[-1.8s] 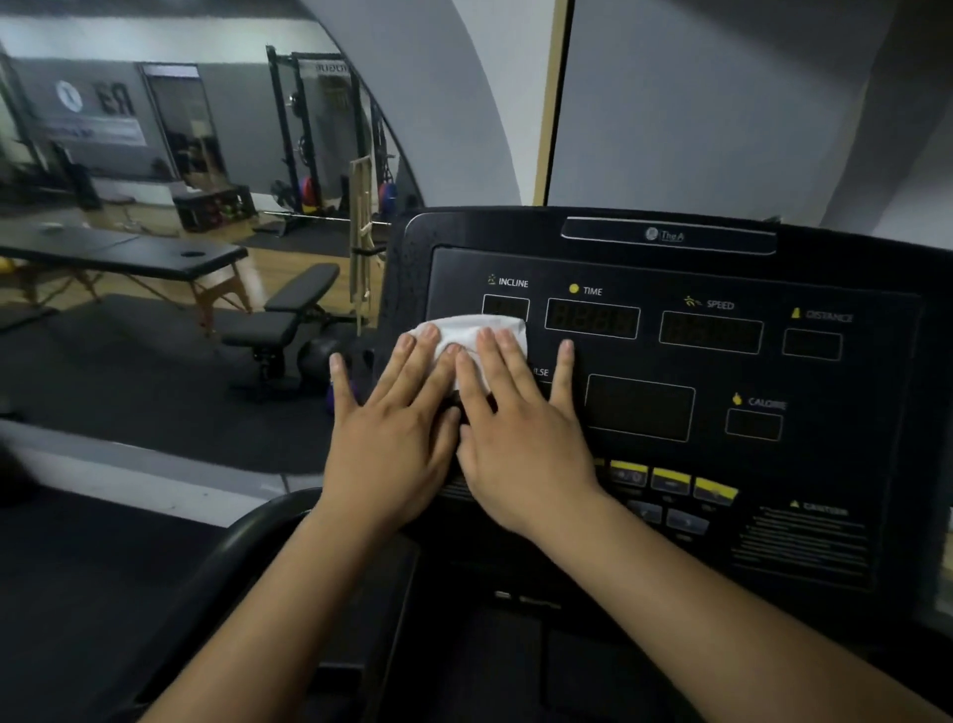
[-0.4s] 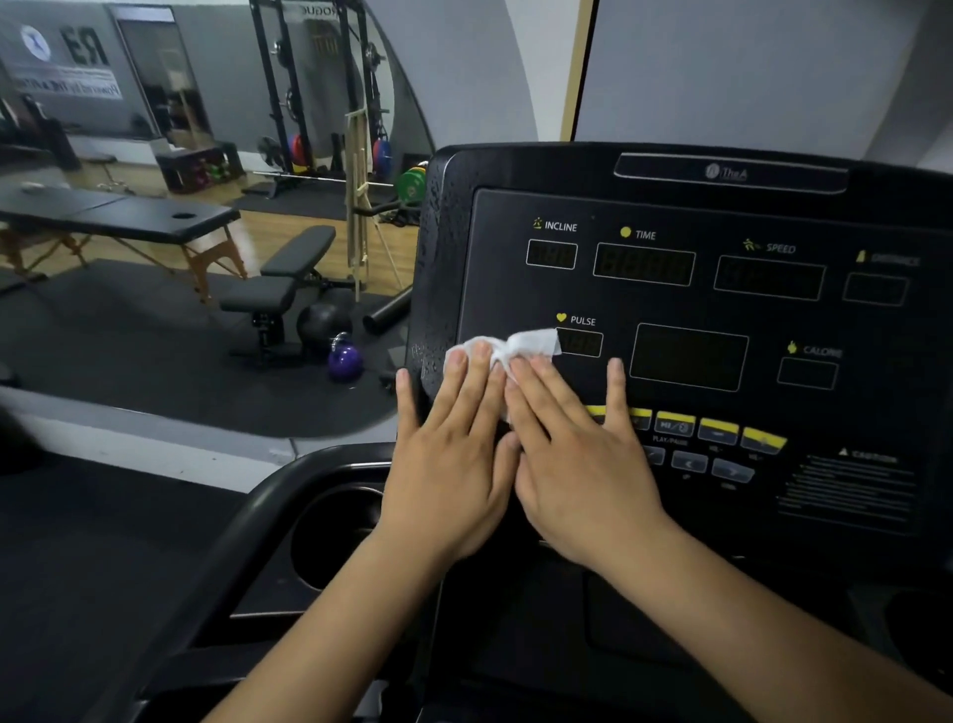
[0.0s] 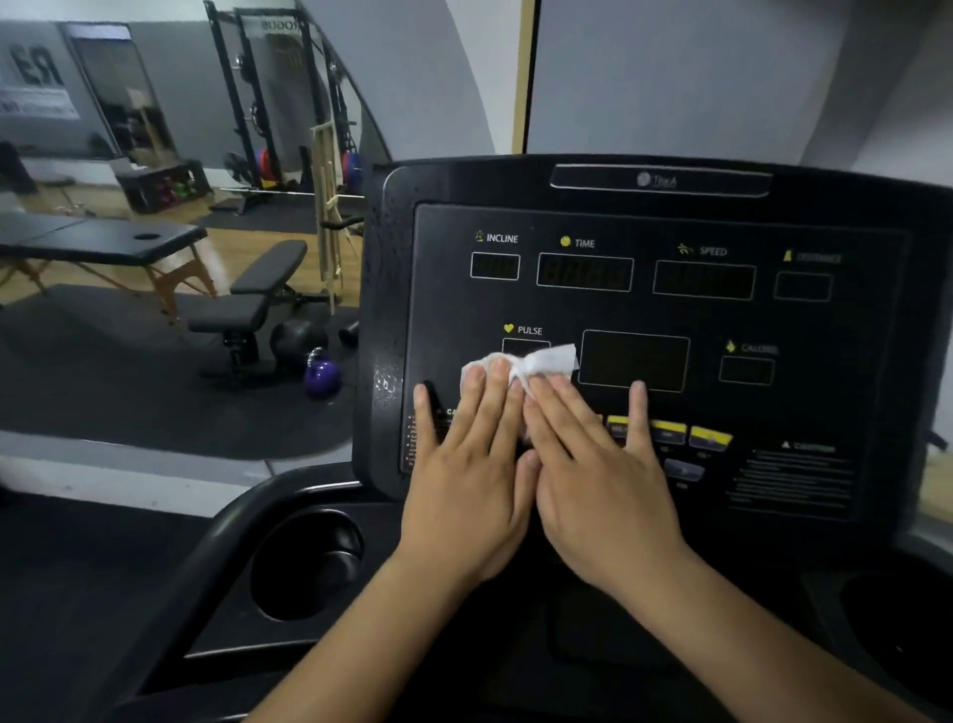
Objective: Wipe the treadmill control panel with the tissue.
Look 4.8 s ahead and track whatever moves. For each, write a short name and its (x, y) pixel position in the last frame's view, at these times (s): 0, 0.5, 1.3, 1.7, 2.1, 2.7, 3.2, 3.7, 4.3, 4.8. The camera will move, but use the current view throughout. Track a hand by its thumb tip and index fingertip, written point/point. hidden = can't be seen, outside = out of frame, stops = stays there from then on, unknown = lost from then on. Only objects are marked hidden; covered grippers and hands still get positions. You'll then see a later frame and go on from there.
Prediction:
white tissue: (521, 365) (638, 377) (855, 379) (913, 397) (892, 430) (792, 467) (726, 462) (643, 413) (573, 442) (523, 443)
left hand: (529, 450)/(512, 384) (636, 463)/(623, 392) (847, 483)/(834, 396) (899, 501)/(891, 410) (880, 541)/(871, 454) (773, 571)/(757, 486) (704, 537)/(688, 468) (624, 494)/(613, 433) (559, 523)/(548, 462) (503, 511)/(498, 455)
right hand: (542, 459)/(538, 396) (650, 474)/(648, 411) (860, 457)/(854, 399) (904, 473)/(913, 413) (892, 506)/(887, 448) (816, 567)/(803, 493) (727, 531)/(733, 475) (639, 493)/(659, 430) (578, 537)/(592, 466) (519, 526)/(535, 457)

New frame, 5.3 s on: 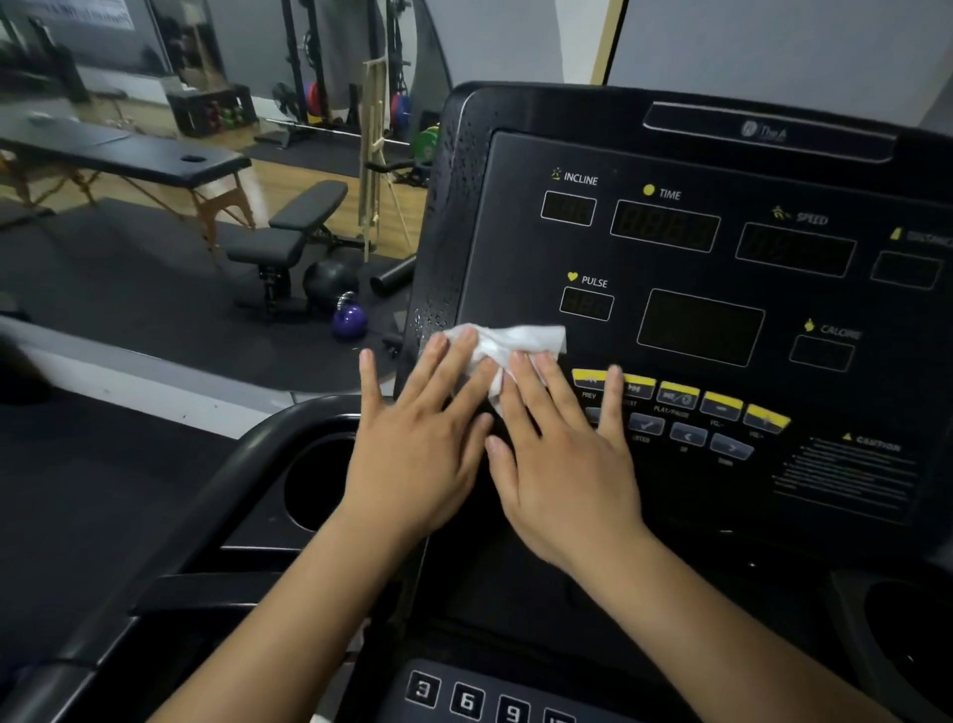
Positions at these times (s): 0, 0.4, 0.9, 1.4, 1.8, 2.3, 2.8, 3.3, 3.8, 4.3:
white tissue: (500, 344) (445, 368) (443, 375) (479, 385) (520, 390) (597, 433) (655, 463) (714, 443) (802, 441) (863, 467)
left hand: (479, 415)/(481, 361) (416, 445)/(431, 388) (406, 453)/(435, 396) (437, 468)/(467, 404) (483, 476)/(512, 410) (546, 517)/(578, 447) (607, 541)/(631, 471) (676, 510)/(690, 443) (755, 519)/(776, 439) (838, 565)/(840, 484)
right hand: (493, 435)/(510, 373) (445, 463)/(455, 398) (441, 470)/(461, 410) (473, 481)/(496, 425) (508, 480)/(535, 413) (580, 527)/(603, 471) (636, 547)/(657, 490) (696, 519)/(714, 466) (786, 531)/(789, 469) (850, 582)/(859, 506)

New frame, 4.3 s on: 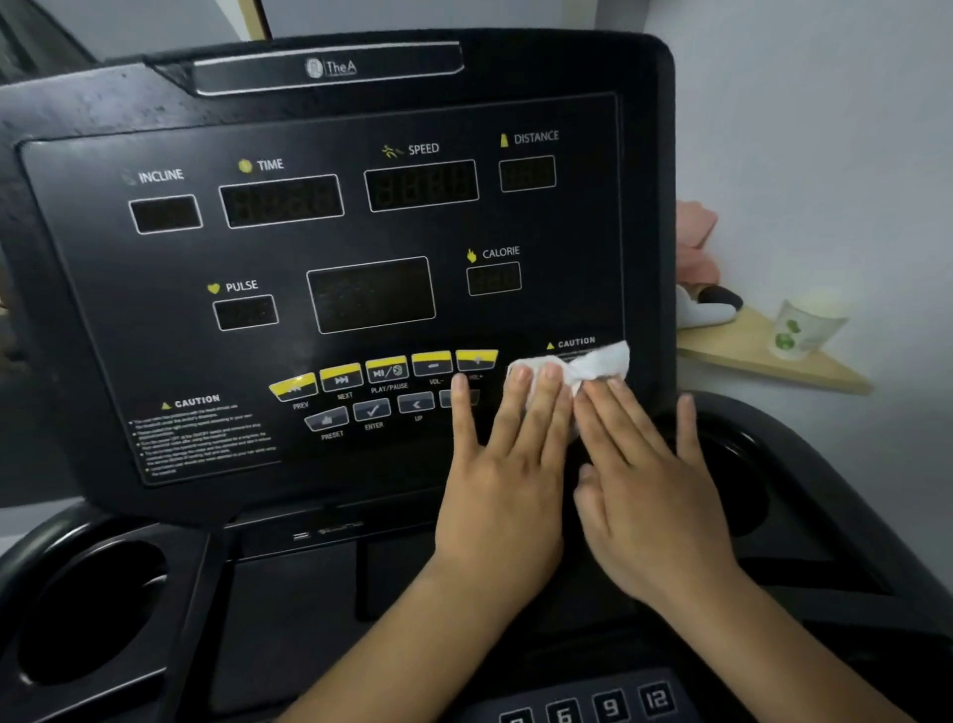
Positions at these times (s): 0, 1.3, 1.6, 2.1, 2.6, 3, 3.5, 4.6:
white tissue: (573, 368) (562, 428) (461, 448) (266, 474) (145, 438) (241, 470) (427, 445) (595, 421)
left hand: (564, 472)/(559, 392) (528, 519)/(539, 443) (409, 545)/(430, 472) (232, 569)/(242, 495) (142, 528)/(137, 456) (229, 576)/(239, 489) (420, 543)/(406, 463) (567, 504)/(571, 432)
right hand: (593, 476)/(590, 401) (588, 518)/(571, 446) (476, 547)/(469, 471) (270, 596)/(291, 503) (160, 572)/(140, 473) (258, 587)/(272, 507) (426, 533)/(442, 478) (582, 490)/(573, 427)

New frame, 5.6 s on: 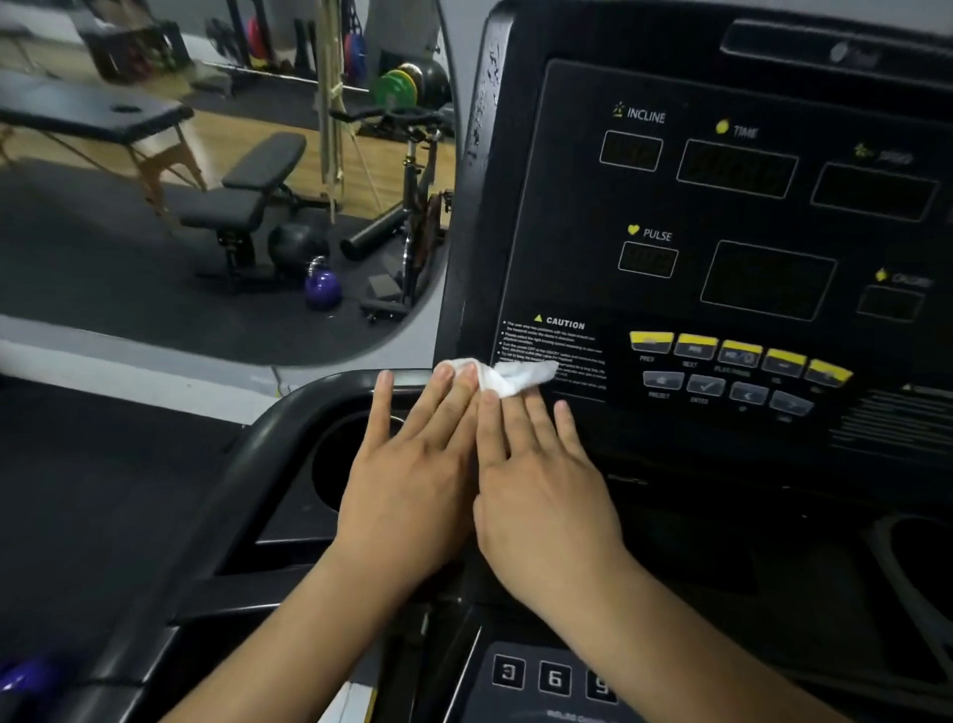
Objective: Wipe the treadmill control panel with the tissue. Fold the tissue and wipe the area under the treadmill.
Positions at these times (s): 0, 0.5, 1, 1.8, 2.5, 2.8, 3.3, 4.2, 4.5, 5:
white tissue: (499, 376) (633, 415) (651, 468) (610, 514) (684, 531) (738, 528) (648, 551) (580, 580) (564, 508) (566, 564)
left hand: (481, 467)/(477, 390) (610, 497)/(607, 429) (602, 446)/(624, 424) (603, 447)/(591, 492) (680, 559)/(660, 500) (665, 547)/(709, 547) (610, 575)/(636, 565) (584, 634)/(561, 595) (569, 562)/(539, 535) (569, 632)/(544, 587)
right hand: (476, 462)/(488, 365) (631, 502)/(622, 441) (671, 491)/(649, 469) (642, 516)/(623, 446) (718, 501)/(679, 471) (820, 535)/(823, 508) (664, 526)/(666, 462) (622, 630)/(588, 595) (600, 575)/(561, 501) (599, 638)/(564, 586)

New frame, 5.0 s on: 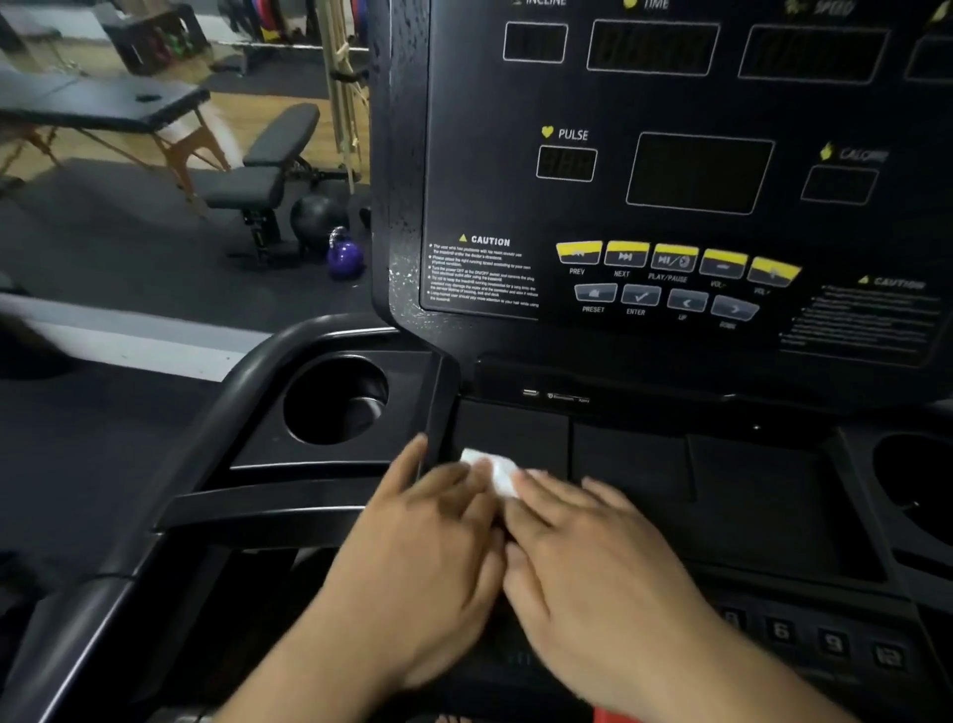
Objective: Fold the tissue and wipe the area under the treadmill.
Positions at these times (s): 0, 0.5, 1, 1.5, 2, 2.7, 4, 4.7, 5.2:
white tissue: (494, 471) (514, 427) (490, 423) (517, 481) (540, 422) (492, 436) (632, 494) (639, 496) (744, 505)
left hand: (489, 529)/(482, 496) (522, 482)/(509, 452) (493, 504)/(478, 488) (523, 537)/(509, 513) (534, 463)/(541, 423) (486, 486)/(467, 475) (678, 562)/(644, 524) (692, 576)/(649, 536) (825, 581)/(735, 509)
right hand: (506, 529)/(498, 493) (531, 484)/(520, 433) (504, 501)/(498, 455) (537, 568)/(530, 521) (534, 482)/(524, 422) (500, 510)/(488, 458) (651, 581)/(628, 506) (666, 592)/(645, 495) (772, 590)/(731, 488)

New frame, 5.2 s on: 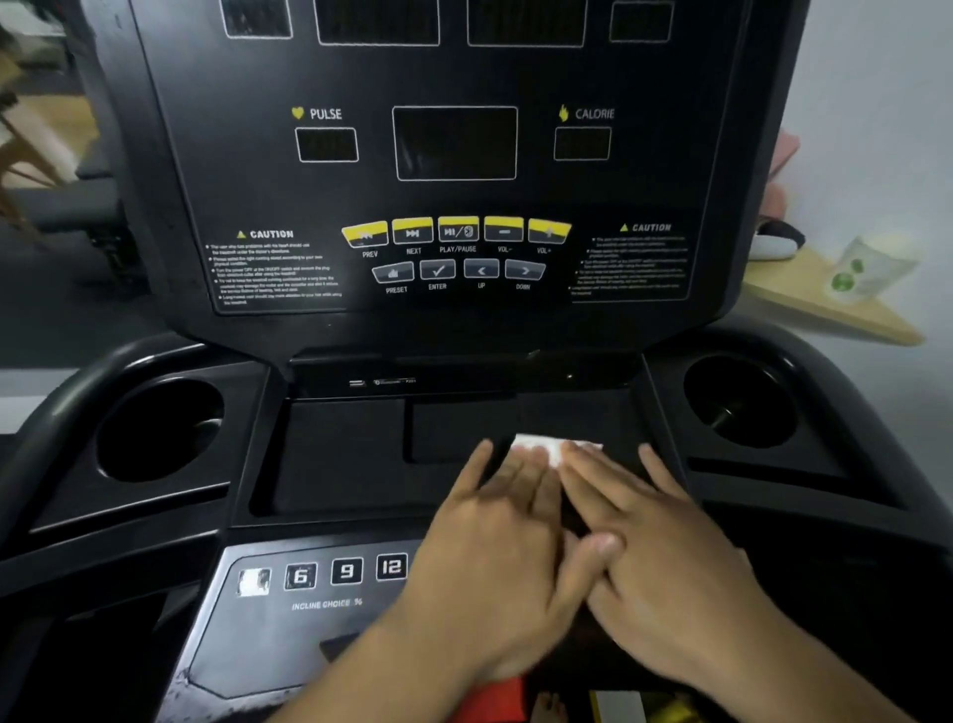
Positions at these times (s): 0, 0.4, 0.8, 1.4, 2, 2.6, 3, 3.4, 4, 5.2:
white tissue: (552, 450) (593, 444) (622, 429) (453, 467) (250, 512) (240, 650) (230, 688) (125, 707) (143, 705) (178, 689)
left hand: (603, 503)/(557, 455) (646, 492)/(609, 437) (699, 513)/(646, 447) (377, 544)/(371, 486) (243, 595)/(265, 502) outside/(246, 662) (202, 704)/(205, 683) (93, 646)/(105, 656) (82, 707)/(83, 682) outside/(187, 687)
right hand: (575, 522)/(547, 437) (618, 506)/(600, 434) (656, 508)/(634, 445) (361, 563)/(361, 516) (284, 583)/(284, 550) outside/(256, 691) (281, 688)/(279, 668) (128, 720)/(117, 643) (144, 628)/(151, 635) outside/(221, 667)

